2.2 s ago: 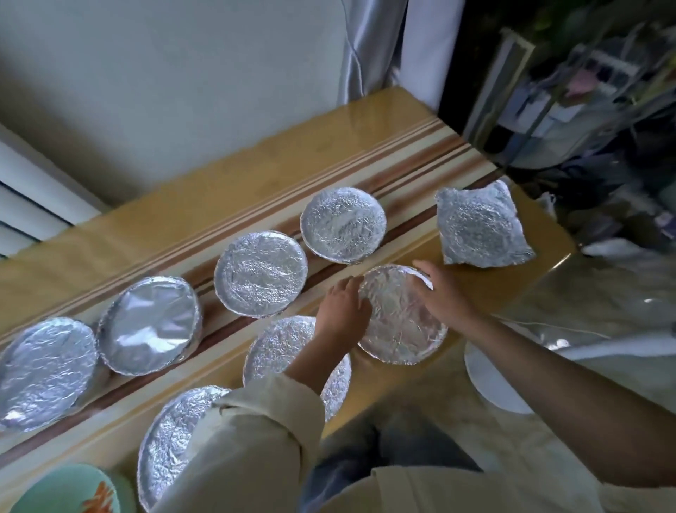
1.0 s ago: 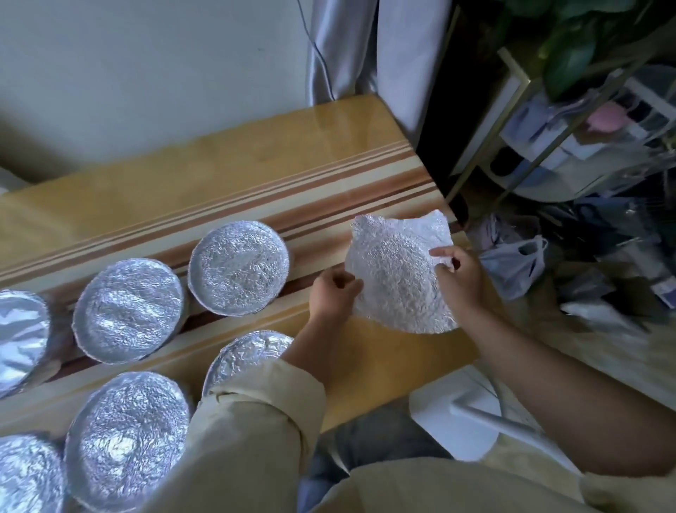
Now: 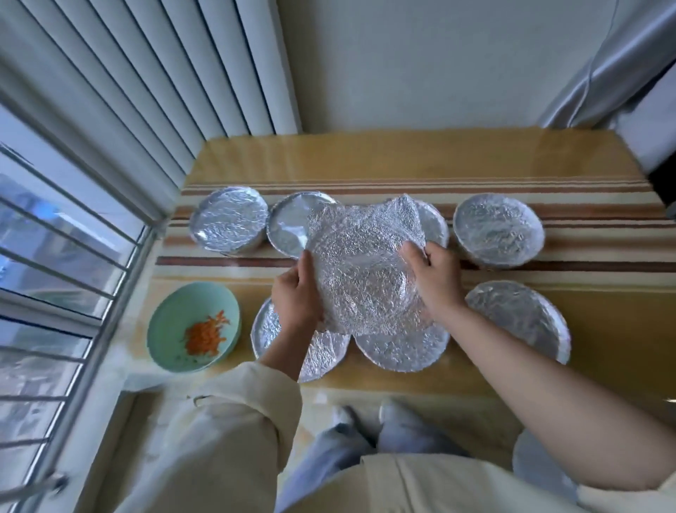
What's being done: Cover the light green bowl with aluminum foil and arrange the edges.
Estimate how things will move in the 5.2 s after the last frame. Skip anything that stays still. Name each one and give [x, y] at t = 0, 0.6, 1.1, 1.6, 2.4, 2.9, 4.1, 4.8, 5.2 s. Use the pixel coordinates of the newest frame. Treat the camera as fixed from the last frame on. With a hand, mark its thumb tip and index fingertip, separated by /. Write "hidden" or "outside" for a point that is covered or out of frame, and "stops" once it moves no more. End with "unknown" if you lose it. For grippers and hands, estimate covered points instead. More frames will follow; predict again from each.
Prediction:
crinkled aluminum foil sheet: [365, 269] [239, 310] [178, 319] [159, 332] [152, 330] [159, 327] [147, 329] [171, 328] [131, 326]
light green bowl: [193, 327] [193, 327] hidden hidden hidden hidden [214, 341] [222, 332] [207, 331]
left hand: [307, 247]/[308, 286] [176, 307]/[191, 322] [141, 302]/[148, 313] [142, 303]/[144, 314] [134, 310]/[137, 319] [169, 323]/[176, 297] [144, 306]/[161, 294] [127, 292]/[163, 309] [130, 298]/[138, 283]
right hand: [406, 243]/[420, 266] [276, 264]/[291, 277] [237, 286]/[256, 275] [231, 304]/[244, 295] [231, 310]/[235, 299] [228, 308]/[237, 294] [194, 307]/[214, 289] [223, 300]/[250, 294] [187, 296]/[204, 267]

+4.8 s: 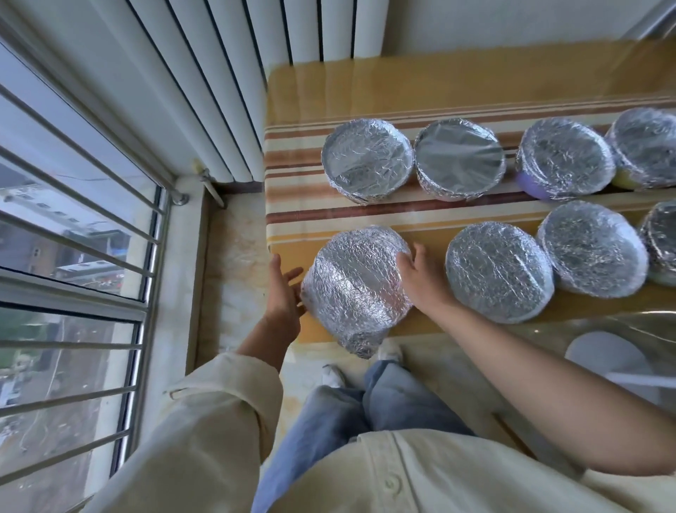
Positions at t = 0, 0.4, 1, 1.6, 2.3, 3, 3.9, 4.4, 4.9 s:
crinkled aluminum foil sheet: [357, 288] [359, 288] [361, 284] [361, 283] [362, 288] [360, 281] [360, 272] stops
light green bowl: [357, 290] [359, 288] [361, 284] [361, 283] [362, 288] [360, 283] [360, 275] stops
left hand: [280, 254]/[310, 270] [317, 258]/[301, 242] [327, 265]/[316, 246] [320, 251]/[317, 239] [320, 250]/[325, 243] [321, 280]/[302, 272] [300, 265]/[301, 255] [322, 296]/[326, 311] [330, 298]/[332, 309]
right hand: [400, 251]/[412, 242] [377, 248]/[380, 215] [377, 239]/[369, 226] [368, 232]/[358, 216] [344, 231]/[335, 233] [391, 246]/[387, 226] [341, 331]/[349, 309] [350, 324]/[352, 321] [351, 323]/[351, 320]

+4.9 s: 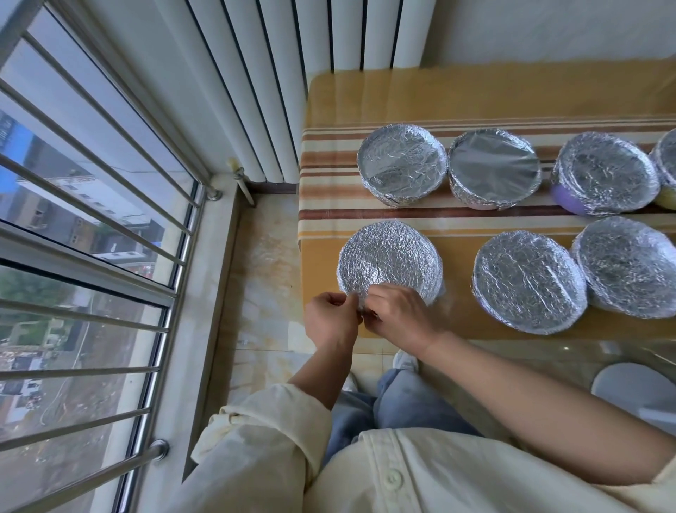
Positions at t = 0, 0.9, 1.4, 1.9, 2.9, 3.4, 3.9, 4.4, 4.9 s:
left hand: [358, 292]/[358, 303] [357, 281]/[350, 299] [345, 274]/[346, 292] [347, 275]/[347, 289] [369, 290]/[366, 310] [367, 298]/[370, 309] [360, 291]/[360, 299] [372, 301]/[376, 308] [363, 296]/[370, 306]
right hand: [376, 319]/[376, 315] [376, 321]/[376, 314] [377, 315]/[377, 314] [376, 312]/[379, 312] [384, 315]/[383, 313] [381, 316]/[383, 312] [391, 316]/[396, 314] [390, 315]/[390, 312] [393, 323]/[399, 316]

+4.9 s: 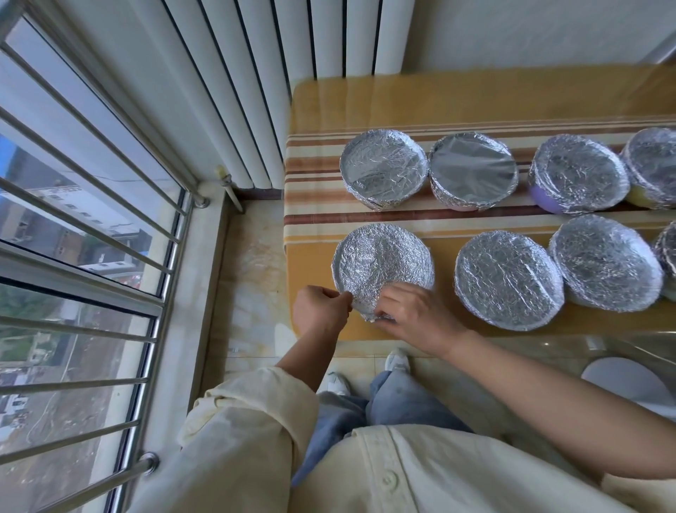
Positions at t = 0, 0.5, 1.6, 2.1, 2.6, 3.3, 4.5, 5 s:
left hand: [347, 298]/[354, 308] [360, 306]/[368, 317] [361, 307]/[368, 321] [354, 296]/[359, 312] [347, 298]/[354, 313] [364, 300]/[368, 325] [356, 294]/[352, 327] [352, 286]/[337, 298]
right hand: [378, 324]/[383, 317] [377, 319]/[378, 318] [378, 322]/[386, 324] [379, 322]/[383, 322] [380, 326]/[388, 321] [380, 320]/[382, 320] [375, 320]/[372, 319] [366, 309]/[365, 310]

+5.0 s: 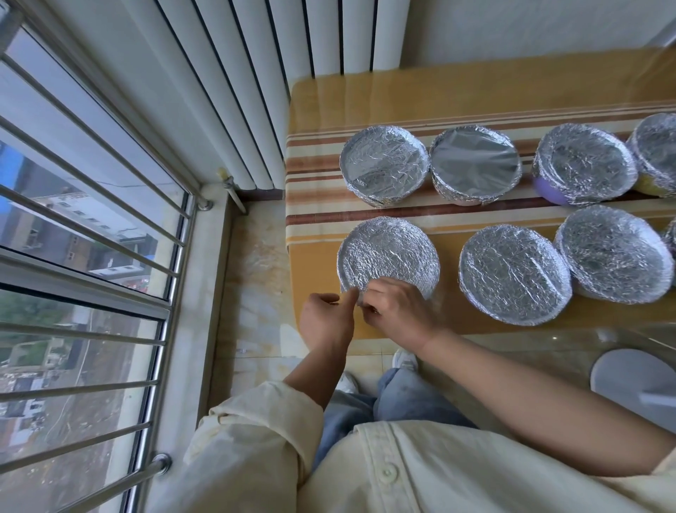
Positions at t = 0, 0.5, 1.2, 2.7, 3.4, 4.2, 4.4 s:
left hand: [355, 285]/[340, 297] [347, 292]/[353, 290] [341, 278]/[342, 298] [353, 281]/[357, 292] [372, 272]/[368, 308] [355, 276]/[359, 310] [361, 293]/[366, 316]
right hand: [370, 308]/[369, 308] [362, 320]/[367, 306] [380, 311]/[381, 313] [384, 311]/[387, 307] [384, 306]/[383, 304] [382, 317]/[385, 311] [386, 319]/[387, 312]

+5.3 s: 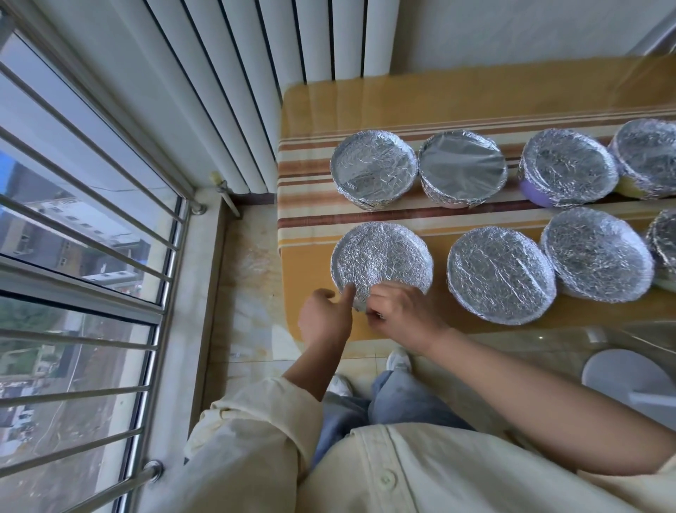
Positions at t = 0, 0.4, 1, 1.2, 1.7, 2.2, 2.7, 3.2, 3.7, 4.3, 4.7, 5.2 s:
left hand: [349, 280]/[344, 303] [350, 291]/[352, 301] [339, 297]/[345, 307] [339, 293]/[343, 306] [344, 304]/[353, 315] [357, 301]/[361, 320] [344, 302]/[354, 310] [351, 303]/[361, 318] [356, 293]/[356, 321] [345, 302]/[352, 314] [358, 283]/[351, 313] [358, 302]/[364, 320]
right hand: [376, 314]/[377, 315] [370, 313]/[367, 310] [368, 324]/[372, 317] [370, 319]/[370, 317] [364, 324]/[367, 316] [370, 320]/[371, 318] [371, 317]/[377, 318] [370, 322]/[373, 317] [375, 325]/[375, 319] [365, 328]/[375, 315] [370, 321]/[378, 323] [371, 318]/[373, 319]

